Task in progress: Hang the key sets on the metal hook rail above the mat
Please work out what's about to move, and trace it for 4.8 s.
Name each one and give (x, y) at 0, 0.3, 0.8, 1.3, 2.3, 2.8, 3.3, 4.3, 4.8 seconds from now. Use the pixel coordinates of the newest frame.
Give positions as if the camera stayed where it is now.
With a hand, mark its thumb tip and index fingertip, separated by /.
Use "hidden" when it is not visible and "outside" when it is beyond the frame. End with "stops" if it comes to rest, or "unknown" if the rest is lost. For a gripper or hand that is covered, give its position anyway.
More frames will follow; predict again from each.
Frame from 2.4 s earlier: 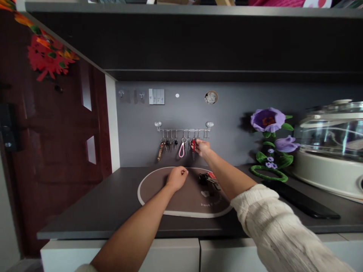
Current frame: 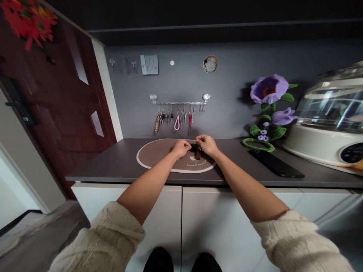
key bunch with brown leather strap: (196, 151) (195, 150) (192, 147) (191, 145) (194, 145) (195, 141) (197, 129) (195, 120) (196, 122)
left hand: (191, 147)/(191, 148) (189, 142)/(190, 143) (185, 136)/(186, 136) (186, 133)/(186, 134) (189, 135)/(187, 135) (192, 137)/(191, 135) (185, 136)/(186, 137) (187, 141)/(188, 143) (187, 141)/(188, 143)
right hand: (198, 141)/(195, 140) (198, 140)/(195, 140) (196, 140)/(195, 140) (196, 136)/(195, 135) (197, 134)/(196, 136) (197, 128)/(198, 130) (199, 114)/(201, 117) (197, 112)/(198, 111) (197, 114)/(199, 115)

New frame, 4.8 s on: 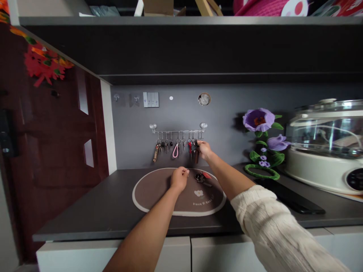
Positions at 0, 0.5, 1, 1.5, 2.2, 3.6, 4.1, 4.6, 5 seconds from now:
black and silver key set: (200, 178) (200, 178) (200, 178) (200, 178) (196, 178) (192, 173) (191, 174) (194, 174) (198, 172)
left hand: (188, 171)/(189, 174) (188, 171)/(189, 174) (189, 173)/(190, 174) (188, 174)/(190, 173) (188, 173)/(189, 173) (186, 166)/(186, 167) (189, 164)/(188, 165) (191, 165)/(189, 166) (189, 169)/(189, 170)

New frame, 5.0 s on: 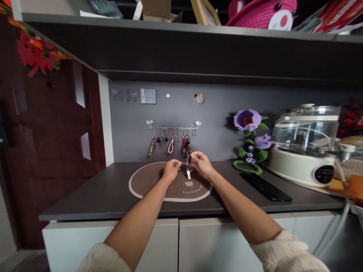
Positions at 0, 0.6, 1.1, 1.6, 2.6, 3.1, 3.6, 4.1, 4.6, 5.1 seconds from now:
black and silver key set: (189, 165) (194, 143) (192, 140) (193, 143) stops
keys with flat red tag: (197, 169) (197, 169) (197, 169) (197, 169) (197, 169) (197, 169) (196, 169) (193, 167) (190, 167) (189, 164)
right hand: (191, 154)/(192, 156) (195, 140)/(195, 138) (194, 136)/(194, 135) (193, 140)/(193, 139) (193, 145)/(194, 145) (193, 162)/(194, 159) (193, 172)/(194, 171) (194, 166)/(193, 169) (193, 160)/(192, 165) (191, 158)/(190, 162)

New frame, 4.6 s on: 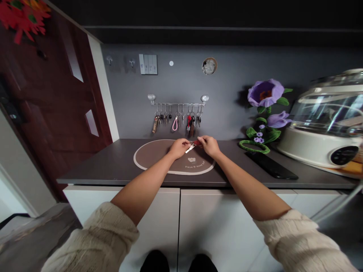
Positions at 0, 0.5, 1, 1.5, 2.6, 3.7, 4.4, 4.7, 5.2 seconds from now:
keys with flat red tag: (194, 144) (194, 141) (194, 141) (192, 143) (192, 142) (204, 116) (205, 119) (203, 120) (201, 118)
left hand: (190, 145)/(191, 145) (191, 143)/(190, 144) (188, 140)/(189, 142) (186, 137)/(188, 139) (188, 136)/(190, 138) (185, 139)/(186, 144) (185, 139)/(185, 144) (184, 139)/(185, 144) (184, 140)/(180, 132)
right hand: (198, 137)/(197, 143) (196, 135)/(195, 140) (196, 135)/(196, 137) (193, 141)/(194, 142) (193, 139)/(193, 142) (205, 114)/(205, 112) (205, 116)/(205, 116) (207, 120)/(205, 119) (198, 133)/(200, 129)

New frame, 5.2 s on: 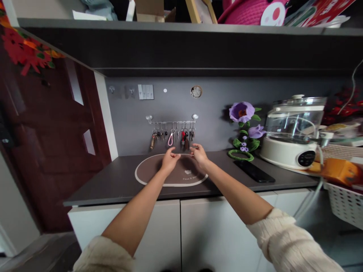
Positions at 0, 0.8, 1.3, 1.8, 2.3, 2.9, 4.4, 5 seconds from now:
keys with tan tag: (153, 141) (153, 141) (153, 141) (156, 134) (166, 137) (165, 128) (151, 169) (147, 166)
small black-headed key set: (159, 134) (159, 134) (159, 134) (160, 133) (158, 133) (157, 121) (155, 163) (148, 163)
single black-headed key: (166, 134) (166, 134) (166, 134) (166, 134) hidden hidden (161, 164) (158, 164)
pink loop keychain: (171, 139) (171, 139) (171, 139) (171, 139) (171, 139) (171, 139) (173, 127) (168, 167)
small silver key set: (178, 134) (178, 134) (178, 134) (178, 134) (178, 134) (178, 134) (180, 124) (173, 165)
keys with red fob: (183, 136) (183, 136) (183, 136) (183, 136) (182, 138) (186, 128) (178, 161) (178, 161)
key bunch with brown leather strap: (187, 140) (187, 140) (187, 140) (188, 135) (188, 133) (190, 123) (190, 165) (190, 165)
black and silver key set: (191, 136) (191, 136) (191, 136) (191, 133) (191, 132) (193, 121) (185, 162) (185, 162)
keys with flat red tag: (193, 134) (193, 134) (193, 134) (194, 132) (194, 132) hidden (190, 157) (190, 157)
left hand: (179, 154)/(175, 147) (172, 173)/(157, 151) (163, 149)/(149, 140) (164, 133)/(156, 131) (165, 129)/(157, 130) (165, 123)/(159, 121) (158, 156)/(156, 163) (157, 150)/(154, 153)
right hand: (191, 147)/(192, 144) (186, 167)/(192, 148) (189, 149)/(196, 139) (184, 133)/(196, 129) (183, 131)/(195, 129) (185, 123)/(194, 120) (175, 124)/(174, 126) (167, 163)/(171, 159)

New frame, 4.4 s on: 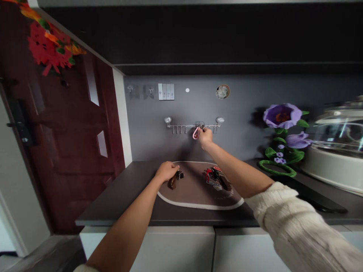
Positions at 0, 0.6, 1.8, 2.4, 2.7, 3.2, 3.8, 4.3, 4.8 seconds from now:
keys with tan tag: (172, 182) (168, 179) (168, 179) (168, 179) (167, 179) (167, 176) (168, 173) (172, 167) (171, 144)
pink loop keychain: (196, 133) (194, 182) stops
small silver key set: (203, 129) (199, 179) stops
left hand: (179, 166)/(176, 173) (179, 159)/(175, 163) (169, 152)/(168, 159) (169, 166)/(169, 168) (169, 166)/(170, 167) (169, 159)/(170, 161) (170, 155)/(171, 155) (166, 152)/(169, 156) (166, 155)/(169, 159)
right hand: (198, 129)/(197, 131) (193, 177)/(197, 172) (181, 149)/(182, 154) (175, 167)/(172, 167) (174, 168)/(172, 168) (174, 165)/(173, 164) (173, 159)/(172, 159) (177, 152)/(178, 154) (177, 136)/(176, 136)

